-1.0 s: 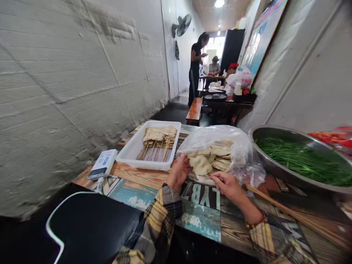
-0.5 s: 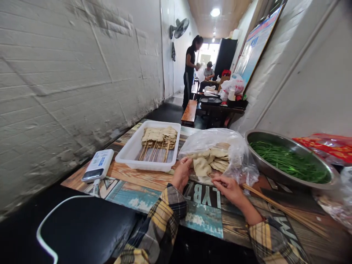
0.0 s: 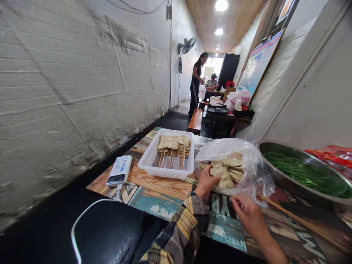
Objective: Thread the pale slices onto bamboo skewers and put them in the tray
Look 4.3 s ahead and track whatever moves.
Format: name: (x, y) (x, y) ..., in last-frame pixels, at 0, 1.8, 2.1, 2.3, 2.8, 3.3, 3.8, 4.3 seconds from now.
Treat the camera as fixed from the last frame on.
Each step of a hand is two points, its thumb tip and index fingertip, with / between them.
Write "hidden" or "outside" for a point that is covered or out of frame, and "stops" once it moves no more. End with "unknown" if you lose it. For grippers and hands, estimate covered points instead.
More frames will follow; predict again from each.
bamboo skewer loaded with pale slices: (223, 178) (174, 144) (176, 142) (176, 143) (177, 139) stops
bamboo skewer: hidden hidden hidden hidden hidden hidden (293, 211) (304, 208)
right hand: (233, 200)/(230, 202) (178, 155)/(174, 151) (173, 157)/(174, 156) (172, 159)/(173, 157) (212, 165)/(206, 162) (268, 184)/(262, 179) (269, 197)/(269, 191) (280, 196)/(274, 189)

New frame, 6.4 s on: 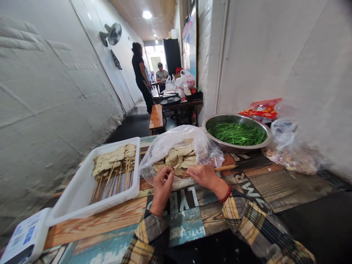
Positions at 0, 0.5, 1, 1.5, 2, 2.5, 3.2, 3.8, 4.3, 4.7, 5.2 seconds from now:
bamboo skewer: (191, 172) (179, 169) (178, 164) (199, 187) (200, 189) (199, 189) (199, 191) (200, 189) stops
left hand: (174, 172)/(174, 175) (151, 170)/(149, 173) (159, 169)/(159, 172) (159, 165)/(162, 164) (161, 157)/(160, 154) unknown
right hand: (188, 173)/(191, 175) (203, 164)/(205, 168) (196, 160)/(191, 159) (192, 159)/(190, 163) (192, 161)/(188, 164) (191, 160)/(187, 165) (191, 161)/(187, 165) (193, 160)/(188, 163) stops

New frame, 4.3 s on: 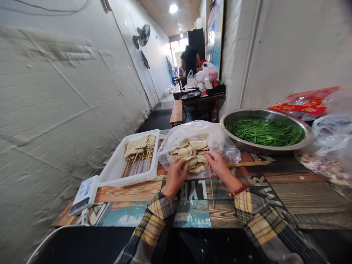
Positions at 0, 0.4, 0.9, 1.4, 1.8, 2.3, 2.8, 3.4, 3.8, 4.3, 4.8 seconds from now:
bamboo skewer: (212, 183) (212, 184) (213, 184) (212, 183) (207, 180) (205, 177) (202, 176) (201, 176) (201, 176) stops
pale oval slice: hidden hidden hidden (180, 156) (183, 159) (183, 155) (183, 156) (181, 154) (181, 155) (182, 156) (187, 158)
left hand: (187, 166)/(189, 163) (193, 165)/(194, 168) (183, 161)/(185, 157) (182, 164)/(184, 162) (182, 163)/(183, 164) (181, 157)/(181, 155) (181, 158)/(180, 156) (179, 158)/(179, 155) (180, 158)/(180, 155) (182, 159)/(181, 157) (184, 160)/(184, 159)
right hand: (205, 155)/(201, 155) (204, 155)/(201, 156) (204, 156)/(202, 156) (199, 157)/(199, 152) (192, 159)/(189, 159) (192, 163)/(189, 159) (190, 167)/(185, 164) (189, 169)/(184, 165) (189, 169)/(184, 165) (191, 167)/(186, 165) (191, 167)/(188, 166)

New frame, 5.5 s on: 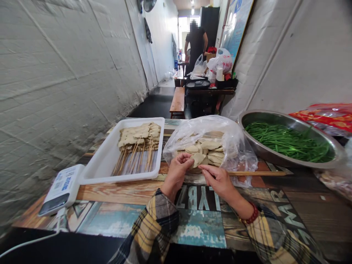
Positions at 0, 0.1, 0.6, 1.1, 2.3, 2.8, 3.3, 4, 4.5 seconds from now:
bamboo skewer: (217, 183) (216, 182) (216, 182) (217, 184) (218, 184) (219, 184) (212, 184) (217, 183) (228, 179)
pale oval slice: (197, 159) (196, 159) (196, 159) (199, 161) (200, 160) (203, 160) (195, 157) (203, 160) (208, 157)
left hand: (196, 159)/(192, 158) (195, 159)/(191, 157) (193, 158)/(190, 157) (196, 160)/(194, 160) (196, 161)/(194, 162) (201, 161)/(201, 164) (193, 155)/(191, 162) (203, 162)/(200, 168) (191, 161)/(190, 161)
right hand: (203, 171)/(197, 169) (203, 171)/(196, 169) (203, 172)/(194, 168) (202, 171)/(197, 170) (202, 170)/(201, 174) (203, 168)/(203, 174) (201, 172)/(199, 177) (204, 169)/(204, 176) (213, 161)/(212, 167)

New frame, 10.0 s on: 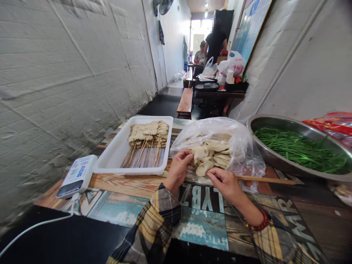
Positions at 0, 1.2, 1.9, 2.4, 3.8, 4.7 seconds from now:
bamboo skewer: (222, 191) (222, 188) (219, 187) (220, 187) (236, 177) (236, 178)
pale oval slice: (203, 169) (204, 167) (200, 163) (202, 165) (220, 157) (220, 157)
pale oval slice: (199, 154) (201, 155) (198, 153) (201, 155) (215, 148) (215, 149)
left hand: (195, 155)/(193, 155) (197, 154)/(197, 154) (196, 153)/(195, 155) (200, 156)/(198, 161) (205, 167)/(207, 164) (198, 151)/(198, 154)
right hand: (209, 174)/(207, 180) (209, 172)/(208, 177) (207, 174)/(205, 180) (209, 174)/(208, 181) (223, 159)/(222, 167) (225, 159)/(224, 167)

